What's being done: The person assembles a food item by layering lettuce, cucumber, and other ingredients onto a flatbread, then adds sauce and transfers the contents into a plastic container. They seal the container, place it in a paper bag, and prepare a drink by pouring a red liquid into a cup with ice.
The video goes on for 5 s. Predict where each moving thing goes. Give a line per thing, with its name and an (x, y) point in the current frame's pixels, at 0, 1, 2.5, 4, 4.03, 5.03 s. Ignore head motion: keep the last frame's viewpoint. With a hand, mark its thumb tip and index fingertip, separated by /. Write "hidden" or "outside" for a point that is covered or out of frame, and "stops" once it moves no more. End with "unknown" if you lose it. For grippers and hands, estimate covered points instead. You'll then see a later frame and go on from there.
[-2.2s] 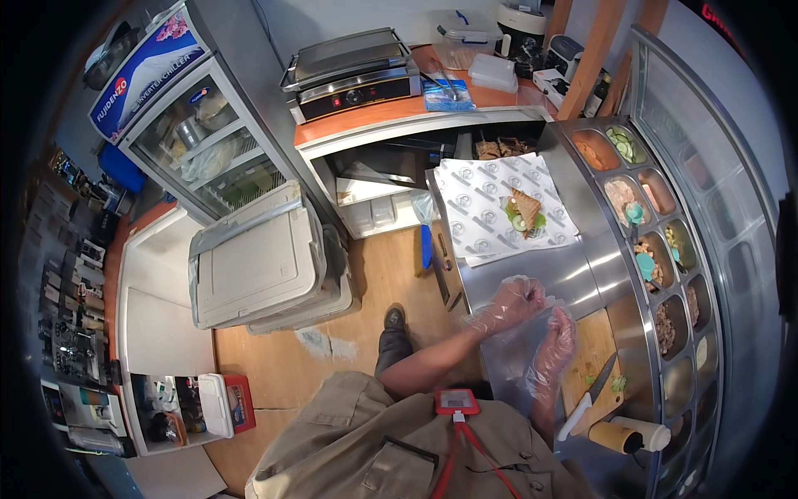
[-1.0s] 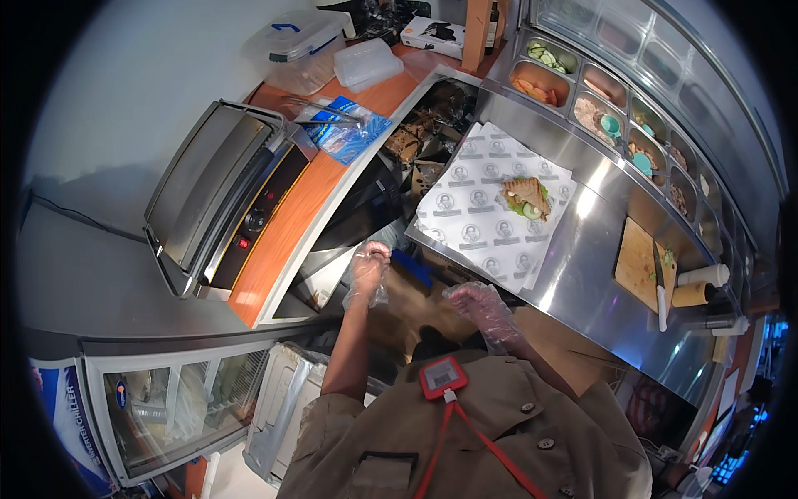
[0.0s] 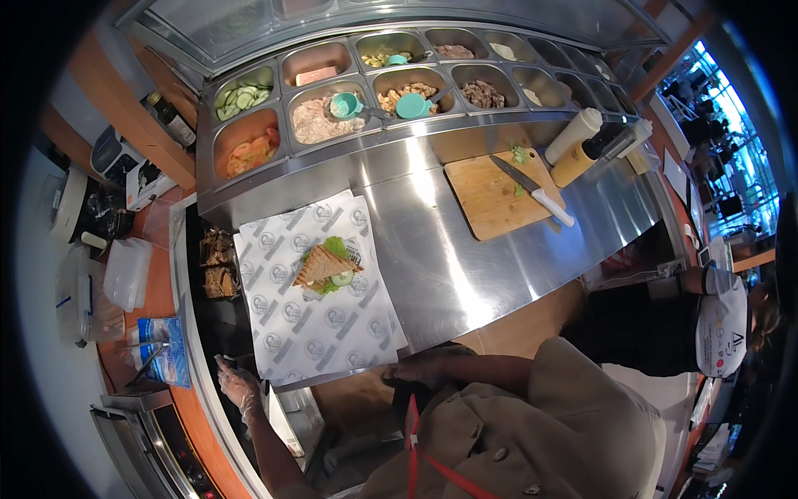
clear plastic container of pasta: hidden hidden hidden (398, 299) (415, 285) (426, 223)
black microwave door: (245, 418) (245, 418) (283, 439) (301, 486) (300, 483) (244, 398)
left hand: (237, 371)/(215, 356) (242, 366)/(223, 369) (319, 408)/(304, 415) (297, 400)/(280, 398) (290, 396)/(273, 394) (305, 275)/(296, 276)
right hand: (396, 375)/(390, 377) (396, 370)/(399, 374) (362, 376)/(365, 378) (450, 296)/(450, 301) (460, 287)/(460, 292) (334, 262)/(345, 232)

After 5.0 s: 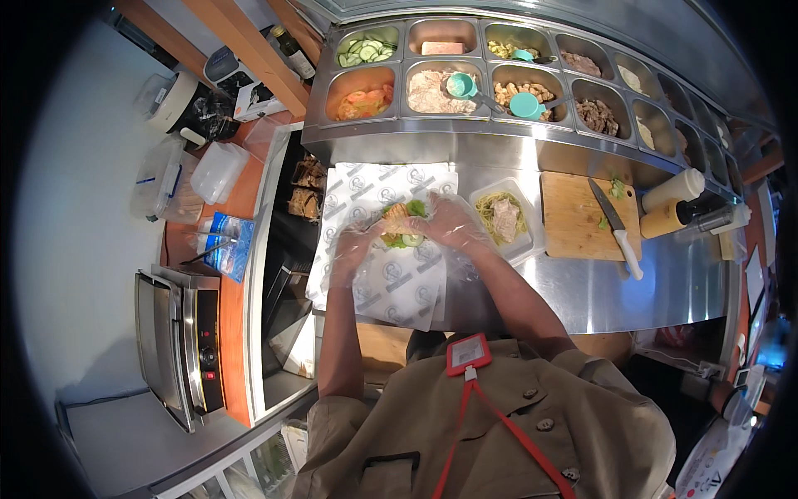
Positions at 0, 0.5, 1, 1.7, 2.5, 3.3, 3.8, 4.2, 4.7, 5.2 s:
clear plastic container of pasta: (504, 220) (504, 220) (504, 220) (504, 220) (517, 218) (518, 209) (505, 223) stops
left hand: (381, 225)/(374, 222) (401, 220)/(388, 222) (399, 218)/(385, 220) (442, 182)/(440, 171) (481, 228)/(475, 221) (424, 202)/(422, 189) (380, 217)/(371, 217) (390, 217)/(378, 222) (394, 216)/(386, 219) (392, 215)/(389, 213)
right hand: (410, 223)/(431, 200) (412, 224)/(429, 216) (412, 227)/(419, 219) (537, 240)/(548, 235) (608, 230)/(618, 214) (563, 197)/(555, 189) (462, 214)/(473, 207) (409, 236)/(432, 227) (407, 230)/(424, 224) (407, 225)/(422, 217)

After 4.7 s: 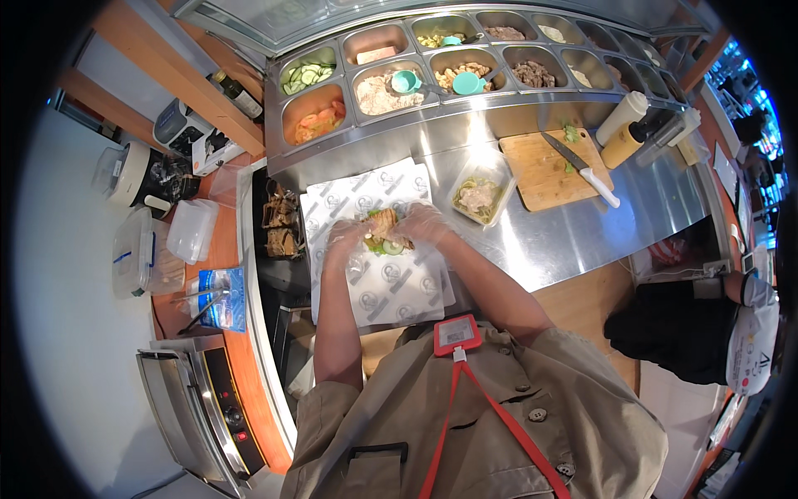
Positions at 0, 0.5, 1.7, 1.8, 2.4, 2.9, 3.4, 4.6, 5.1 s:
toasted triangle sandwich: (385, 231) (385, 233) (492, 169) (490, 167) (491, 174) (488, 174) (493, 174) (482, 172) (484, 170)
left hand: (375, 223)/(367, 229) (373, 222)/(368, 223) (478, 155)/(466, 156) (479, 156)/(466, 157) (477, 161)/(468, 153) (478, 161)/(473, 153) (477, 159)/(473, 150) (458, 170)/(453, 167) (462, 174)/(455, 173)
right hand: (391, 231)/(405, 222) (390, 227)/(401, 216) (498, 169)/(508, 165) (497, 168)/(507, 164) (513, 168)/(515, 162) (508, 170)/(510, 169) (511, 168)/(514, 164) (508, 170)/(508, 169) (503, 168)/(504, 170)

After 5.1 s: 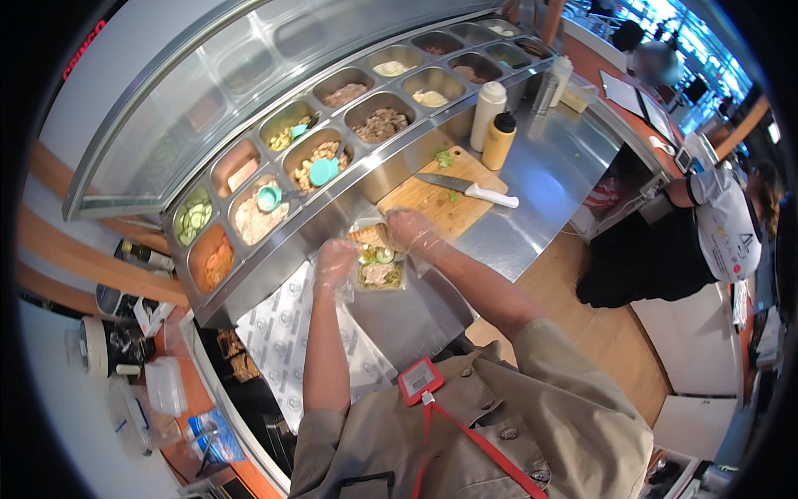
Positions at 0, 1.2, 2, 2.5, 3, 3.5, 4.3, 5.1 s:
clear tub of grated cheese: (576, 94) (573, 98) (593, 144) (569, 208) (489, 239) (481, 249) stops
clear plastic tub lid: (580, 87) (575, 95) (596, 138) (572, 199) (491, 235) (485, 243) (357, 329) (350, 332)
small pale plastic fork: hidden hidden hidden (580, 198) (488, 222) (483, 232) (474, 247) (480, 237)
left hand: (358, 252)/(352, 254) (337, 295)/(326, 293) (350, 268)/(345, 266) (359, 256)/(361, 247) (354, 273)/(351, 268) (442, 262)/(413, 251) (348, 356)/(320, 352) (343, 360)/(317, 356)
right hand: (394, 227)/(396, 226) (583, 101)/(582, 103) (605, 160)/(606, 159) (593, 224)/(592, 218) (527, 241)/(524, 234) (512, 223)/(510, 222) (489, 235)/(484, 236) (486, 224)/(482, 230)

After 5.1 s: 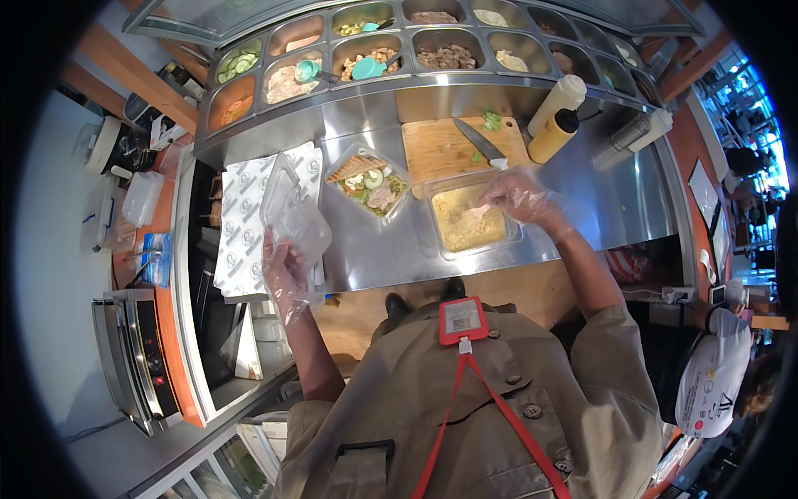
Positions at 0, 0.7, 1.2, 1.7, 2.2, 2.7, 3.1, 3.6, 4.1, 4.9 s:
clear tub of grated cheese: (469, 217) (469, 217) (469, 217) (469, 217) (528, 238) (635, 218) (646, 201) stops
clear plastic tub lid: (294, 215) (283, 230) (302, 216) (469, 210) (530, 233) (641, 213) (653, 199) stops
small pale plastic fork: (480, 211) (394, 178) (422, 163) (481, 206) (546, 227) hidden hidden hidden hidden hidden
metal seasoning shaker: (628, 135) (628, 135) (628, 135) (628, 135) (628, 135) (628, 135) (628, 135) (628, 135) (649, 122) (426, 130)
left hand: (285, 242)/(269, 227) (273, 257)/(258, 244) (291, 241)/(273, 225) (423, 225)/(400, 198) (470, 241)/(458, 211) (374, 223)/(357, 216) (342, 204)/(320, 196) (314, 266)/(298, 255) (315, 263)/(304, 252) (299, 220)/(297, 210)
right hand: (490, 200)/(482, 202) (413, 163)/(411, 164) (442, 155)/(440, 153) (517, 207)/(524, 206) (564, 252)/(566, 252) (633, 244)/(643, 238) (622, 226)/(617, 229) (623, 121)/(646, 115) (641, 114)/(669, 119) (402, 164)/(370, 152)

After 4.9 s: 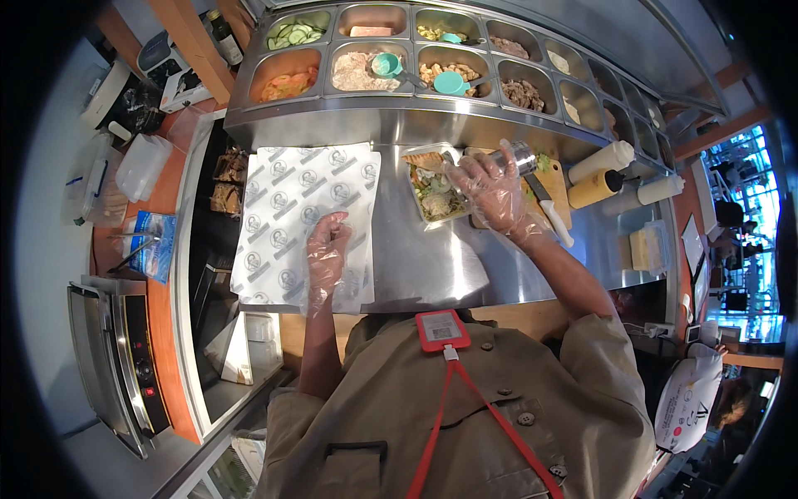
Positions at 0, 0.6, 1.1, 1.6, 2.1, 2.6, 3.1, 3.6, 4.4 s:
metal seasoning shaker: (501, 163) (497, 166) (507, 179) (642, 218) (633, 189) (644, 185) (644, 185) (644, 185) hidden
white squeeze bottle: (601, 162) (601, 162) (601, 162) (601, 162) (601, 162) (601, 162) (627, 188) (646, 201) (646, 201)
yellow squeeze bottle with black cap: (595, 188) (595, 188) (595, 188) (595, 188) (595, 188) (598, 186) (640, 205) (671, 206) hidden
left hand: (347, 228)/(345, 217) (267, 227)/(251, 210) (330, 306)/(311, 260) (355, 251)/(354, 224) (415, 256)/(410, 233) (579, 163)/(576, 127) (632, 201)/(635, 175) (635, 210)/(631, 185) (515, 222)/(508, 217)
right hand: (471, 191)/(444, 173) (468, 187)/(446, 167) (492, 192)/(517, 156) (639, 208)/(660, 211) (633, 184)/(651, 187) (587, 181)/(616, 174) (636, 199)/(651, 195) (668, 232)/(653, 210) (573, 225)/(533, 223)

